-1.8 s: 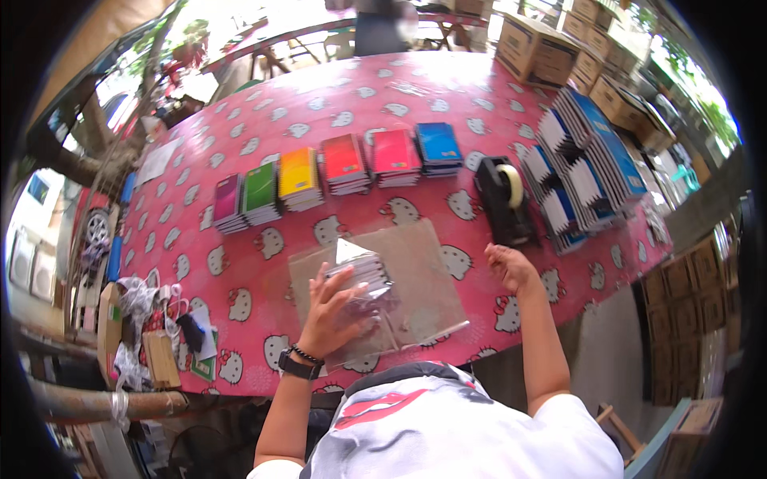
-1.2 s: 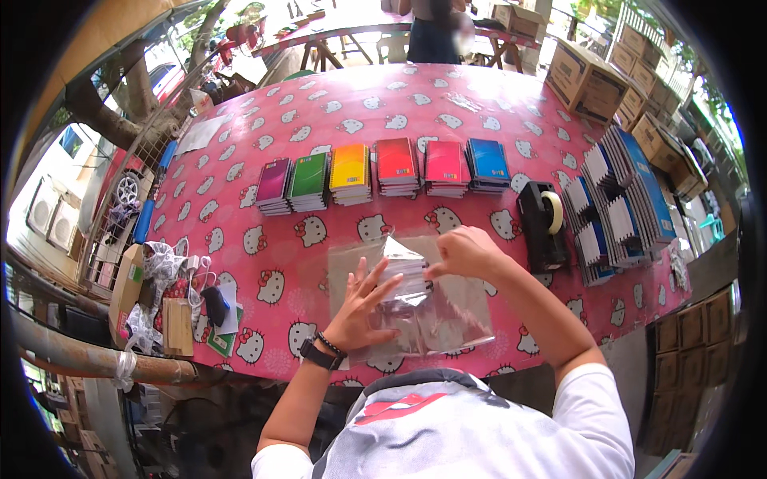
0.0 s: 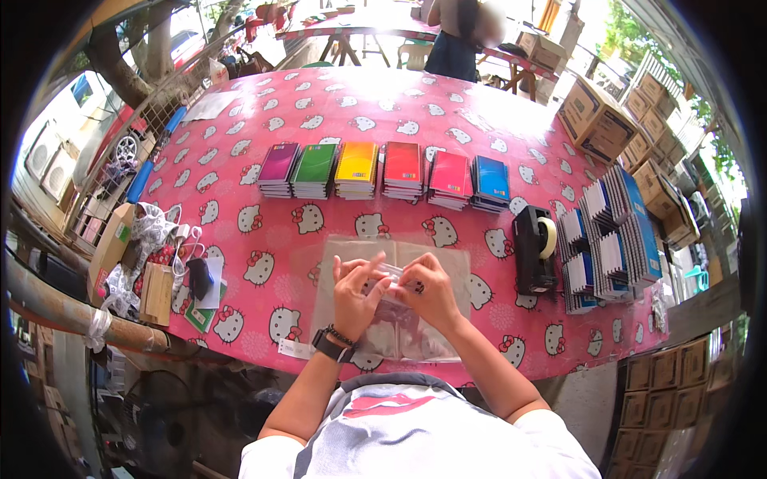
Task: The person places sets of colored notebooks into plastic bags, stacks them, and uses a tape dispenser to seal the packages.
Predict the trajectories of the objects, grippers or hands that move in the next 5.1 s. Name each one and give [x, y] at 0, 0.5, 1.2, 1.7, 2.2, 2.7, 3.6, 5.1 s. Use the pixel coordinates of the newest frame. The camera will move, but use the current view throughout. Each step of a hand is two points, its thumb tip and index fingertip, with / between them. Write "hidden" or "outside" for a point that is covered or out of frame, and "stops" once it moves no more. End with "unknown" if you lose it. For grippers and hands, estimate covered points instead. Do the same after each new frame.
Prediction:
plastic-wrapped notebook bundle: [391, 296] [395, 293] [387, 294] [391, 294] [397, 295] [398, 292] [404, 306] [401, 301]
left hand: [389, 283]/[383, 257] [404, 322]/[400, 287] [398, 321]/[393, 286] [402, 325]/[398, 288] [402, 330]/[399, 286] [385, 303]/[415, 261] [377, 291]/[356, 244] [340, 250]/[345, 243]
right hand: [389, 298]/[402, 272] [414, 263]/[415, 259] [550, 285]/[549, 290] [519, 298]/[520, 301] [395, 277]/[412, 268] [450, 303]/[452, 306] [458, 292]/[460, 264] [436, 340]/[414, 315]

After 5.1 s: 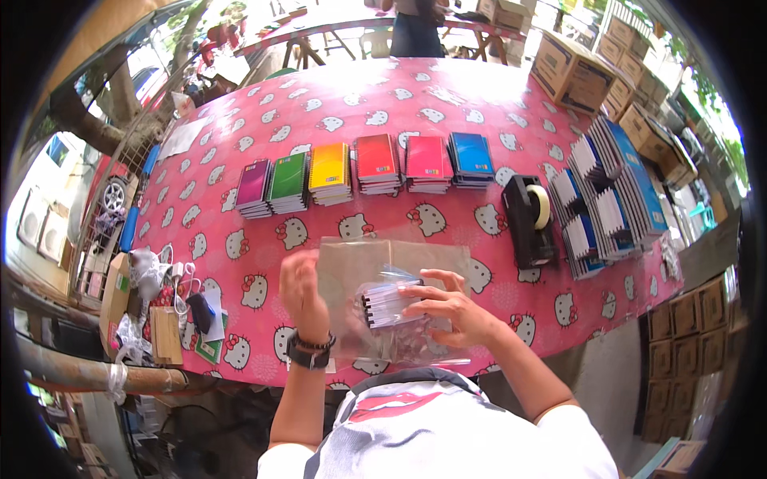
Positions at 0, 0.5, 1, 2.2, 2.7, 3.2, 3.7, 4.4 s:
left hand: [318, 266]/[322, 257] [367, 348]/[365, 310] [390, 342]/[384, 325] [377, 342]/[400, 312] [376, 341]/[402, 312] [377, 346]/[403, 312] [403, 320]/[395, 302] [396, 297]/[395, 284]
right hand: [437, 335]/[409, 315] [443, 341]/[401, 324] [439, 346]/[403, 326] [546, 240]/[546, 246] [519, 271]/[519, 277] [397, 305]/[427, 284] [428, 282]/[431, 271] [396, 279]/[394, 268]

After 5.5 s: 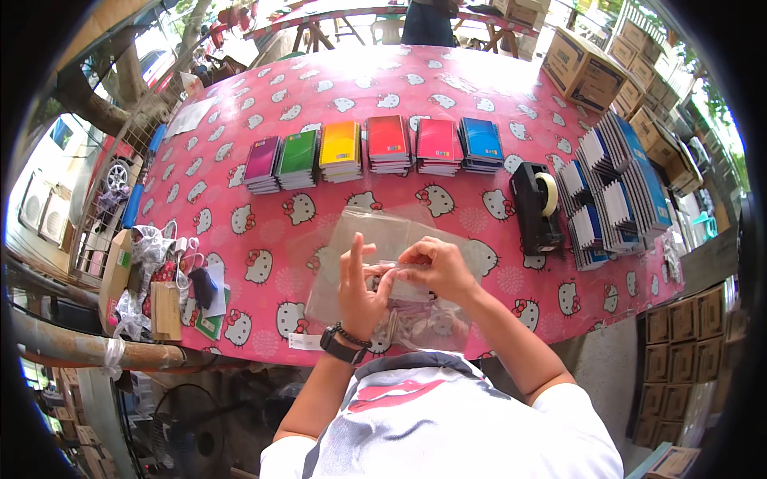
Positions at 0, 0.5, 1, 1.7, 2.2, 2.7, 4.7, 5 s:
plastic-wrapped notebook bundle: [401, 291] [404, 288] [403, 287] [413, 289] [403, 288] [516, 294] hidden hidden
left hand: [390, 274]/[362, 240] [414, 329]/[418, 290] [411, 328]/[417, 287] [420, 324]/[428, 273] [395, 314]/[417, 270] [494, 297]/[485, 248] unknown
right hand: [401, 274]/[403, 262] [564, 221]/[563, 219] [552, 257]/[552, 262] [408, 283]/[420, 263] [391, 266]/[402, 262] [522, 308]/[528, 286] [499, 235]/[494, 221] [420, 292]/[420, 258]

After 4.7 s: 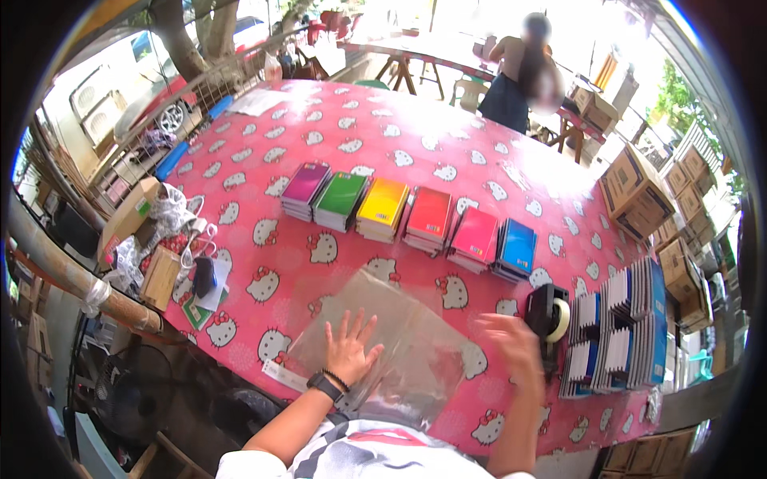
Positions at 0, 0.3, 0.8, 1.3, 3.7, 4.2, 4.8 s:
green spiral notebook: [342, 194] [342, 194] [342, 194] [342, 194] [375, 331] [367, 349] [404, 316]
yellow spiral notebook: [383, 202] [383, 202] [383, 202] [383, 202] [382, 200] [382, 315] [380, 331]
right hand: [499, 351]/[500, 334] [406, 368]/[419, 336] [375, 284]/[372, 273] [290, 204]/[284, 197] [383, 200]/[411, 188] [379, 322]/[392, 291] [435, 221]/[458, 215]

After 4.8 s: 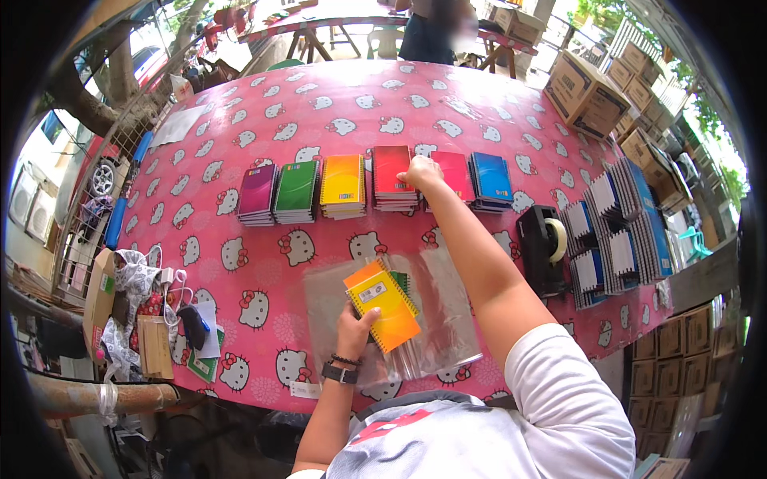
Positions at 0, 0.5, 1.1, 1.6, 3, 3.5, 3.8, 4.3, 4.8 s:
yellow spiral notebook: [383, 309] [379, 308] [365, 312] [365, 321] [369, 317] hidden hidden hidden hidden
red spiral notebook: [392, 171] [392, 226] [394, 302] [397, 318] [417, 278] hidden hidden hidden hidden
pink spiral notebook: [453, 174] [453, 174] [447, 174] [404, 261] [401, 299] hidden hidden hidden hidden
blue spiral notebook: [490, 177] [490, 177] [490, 177] [490, 177] [401, 336] [397, 344] [394, 354] [390, 313] [391, 311]
left hand: [374, 309]/[366, 299] [362, 296]/[368, 295] [374, 302]/[370, 295] [361, 294]/[365, 295] [402, 331]/[369, 289] [398, 348]/[370, 301] [398, 354]/[372, 314] [393, 312]/[375, 308] [372, 316]/[355, 299]
right hand: [395, 178]/[416, 165] [394, 252]/[396, 230] [441, 203]/[436, 190] [429, 241]/[424, 214] [410, 315]/[428, 253] [403, 351]/[407, 297] [394, 359]/[400, 313] [441, 276]/[442, 270] [446, 265]/[447, 266]

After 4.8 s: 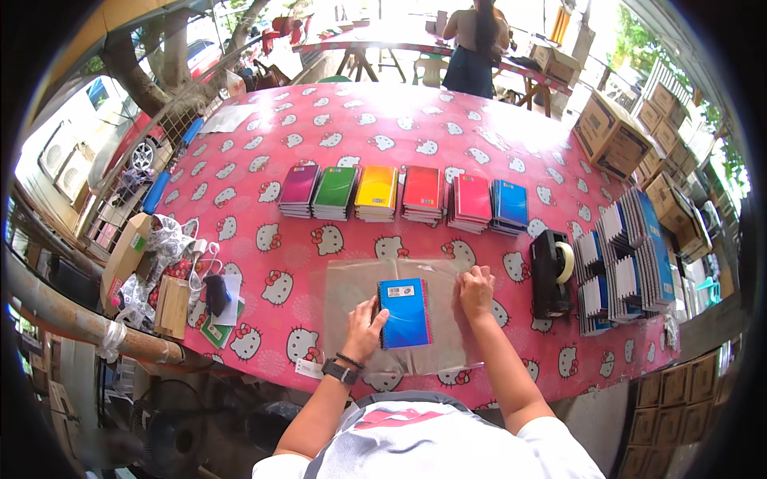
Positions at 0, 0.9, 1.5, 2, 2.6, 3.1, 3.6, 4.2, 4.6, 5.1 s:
left hand: [386, 312]/[373, 297] [381, 308]/[370, 293] [416, 269]/[392, 233] [406, 326]/[367, 297] [386, 321]/[377, 302] [378, 321]/[371, 305] [349, 314]/[340, 294] [389, 312]/[363, 288] [363, 309]/[338, 269] [362, 242]/[364, 232]
right hand: [461, 279]/[461, 280] [449, 303]/[464, 288] [414, 338]/[402, 321] [421, 333]/[419, 318] [412, 322]/[427, 297] [408, 324]/[415, 291] [409, 321]/[411, 291] [380, 309]/[395, 312] [387, 314]/[396, 314] [397, 317]/[402, 324]

